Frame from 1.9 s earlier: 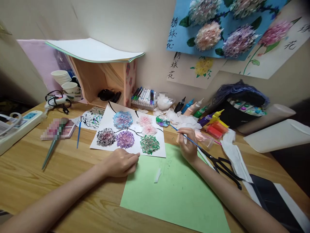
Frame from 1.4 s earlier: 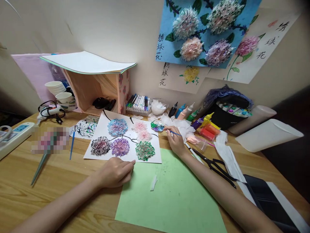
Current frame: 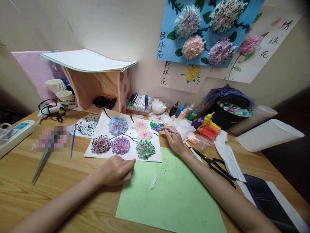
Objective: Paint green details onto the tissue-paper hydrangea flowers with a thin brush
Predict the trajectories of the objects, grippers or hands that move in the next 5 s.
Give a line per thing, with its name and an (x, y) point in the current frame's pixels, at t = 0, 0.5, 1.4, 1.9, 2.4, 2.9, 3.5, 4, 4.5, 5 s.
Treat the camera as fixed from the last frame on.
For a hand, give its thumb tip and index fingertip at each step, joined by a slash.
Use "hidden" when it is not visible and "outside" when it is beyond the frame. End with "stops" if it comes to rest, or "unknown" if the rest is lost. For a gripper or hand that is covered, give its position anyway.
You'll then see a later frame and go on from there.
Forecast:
thin blue paintbrush: (170, 131) (170, 131) (170, 131) (168, 131) (168, 132) (168, 132) (168, 131) (168, 132) (173, 157) (171, 153)
right hand: (166, 130)/(161, 131) (167, 130)/(162, 130) (166, 130)/(162, 131) (165, 131)/(161, 131) (165, 132)/(160, 132) (165, 132)/(160, 132) (166, 131)/(160, 131) (168, 131)/(162, 131) (170, 155)/(164, 157) (168, 151)/(162, 155)

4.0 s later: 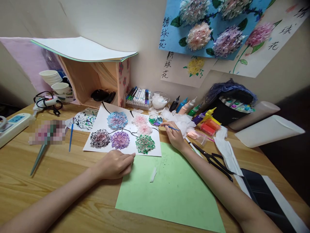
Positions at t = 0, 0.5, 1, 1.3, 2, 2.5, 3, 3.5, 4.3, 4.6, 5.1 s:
thin blue paintbrush: (168, 127) (173, 151) (171, 148) (172, 146) (166, 151) (164, 150) (170, 146) (173, 147) (179, 147) (165, 165) (159, 168)
right hand: (168, 125)/(162, 126) (171, 150)/(164, 151) (168, 146)/(162, 149) (169, 144)/(163, 148) (160, 150)/(154, 150) (162, 149)/(158, 149) (174, 145)/(170, 146) (174, 146)/(169, 148) (182, 144)/(176, 147) (162, 162)/(155, 163) (157, 165)/(149, 166)

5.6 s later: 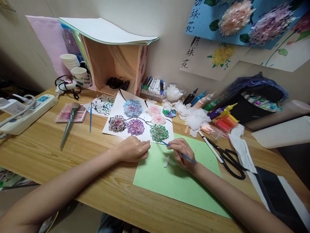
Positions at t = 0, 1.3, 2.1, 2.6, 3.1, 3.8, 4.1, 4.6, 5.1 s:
thin blue paintbrush: (177, 153) (199, 128) (203, 122) (187, 109) (194, 110) (191, 113) (213, 119) (245, 131) (210, 142)
white sheet with tissue-paper hydrangeas: (139, 119) (139, 119) (146, 123) hidden hidden (148, 127) (167, 123) (193, 108) (173, 115)
left hand: (146, 150)/(146, 149) (99, 118)/(103, 122) (117, 131)/(115, 122) unknown
right hand: (174, 149)/(168, 150) (198, 126)/(193, 125) (201, 118)/(193, 120) (184, 108)/(180, 113) (191, 108)/(184, 107) (181, 112)/(174, 118) (198, 116)/(190, 116) (228, 120)/(220, 115) (199, 132)/(194, 129)

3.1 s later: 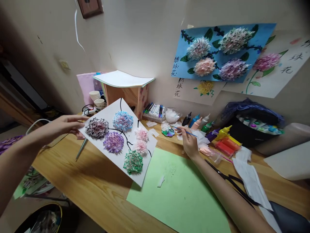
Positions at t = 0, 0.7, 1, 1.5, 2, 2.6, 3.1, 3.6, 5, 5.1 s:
thin blue paintbrush: (186, 131) (177, 134) (197, 140) (222, 152) (197, 162) (170, 164) (171, 149) (181, 126) (187, 136) (185, 136)
white sheet with tissue-paper hydrangeas: hidden (143, 144) (160, 142) (178, 130) (163, 135) (139, 145) (136, 151) (133, 152) (142, 149) (142, 149)
small flower-shaped paint palette: (168, 131) (168, 131) (168, 131) (168, 131) (168, 131) (168, 131) (168, 131) (168, 131) (177, 139) (177, 141)
right hand: (182, 130)/(177, 128) (167, 134)/(165, 138) (183, 137)/(180, 137) (204, 141)/(203, 137) (185, 152)/(184, 149) (159, 160)/(160, 152) (164, 154)/(163, 144) (181, 135)/(179, 136) (187, 144)/(187, 149) (186, 147)/(188, 152)

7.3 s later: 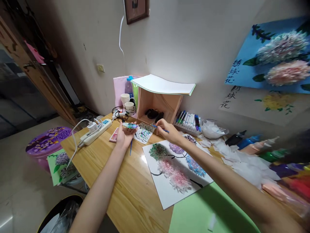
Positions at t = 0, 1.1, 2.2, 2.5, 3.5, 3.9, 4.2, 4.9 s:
thin blue paintbrush: (153, 126) (148, 131) (149, 124) (145, 122) (146, 121) (147, 121) (143, 120) (143, 119)
small flower-shaped paint palette: (129, 126) (133, 129) (134, 130) (134, 130) (134, 130) stops
left hand: (121, 121)/(132, 121) (126, 123)/(134, 127) (127, 123)/(135, 127) (127, 123)/(135, 127) (127, 124)/(134, 127) (127, 125)/(134, 128) (126, 125)/(133, 127) (125, 127)/(135, 127)
right hand: (158, 127)/(156, 127) (153, 133)/(150, 132) (150, 123)/(149, 125) (144, 120)/(144, 123) (144, 118)/(146, 122) (148, 117)/(146, 118) (143, 117)/(143, 120) (143, 121)/(139, 124)

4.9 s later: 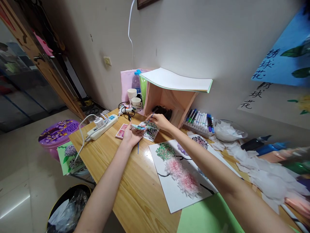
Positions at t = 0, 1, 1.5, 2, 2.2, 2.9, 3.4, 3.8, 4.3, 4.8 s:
thin blue paintbrush: (151, 116) (152, 118) (190, 108) (271, 167) outside outside outside outside (241, 180) (161, 151)
small flower-shaped paint palette: (139, 127) (138, 128) (146, 125) (167, 140) (166, 138) (139, 159) (141, 159) (142, 159) stops
left hand: (132, 123)/(142, 124) (132, 123)/(141, 124) (137, 118)/(149, 115) (159, 129)/(168, 127) (158, 128)/(169, 127) (127, 154)/(138, 146) unknown
right hand: (151, 118)/(147, 121) (152, 113)/(152, 118) (187, 109)/(183, 108) unknown

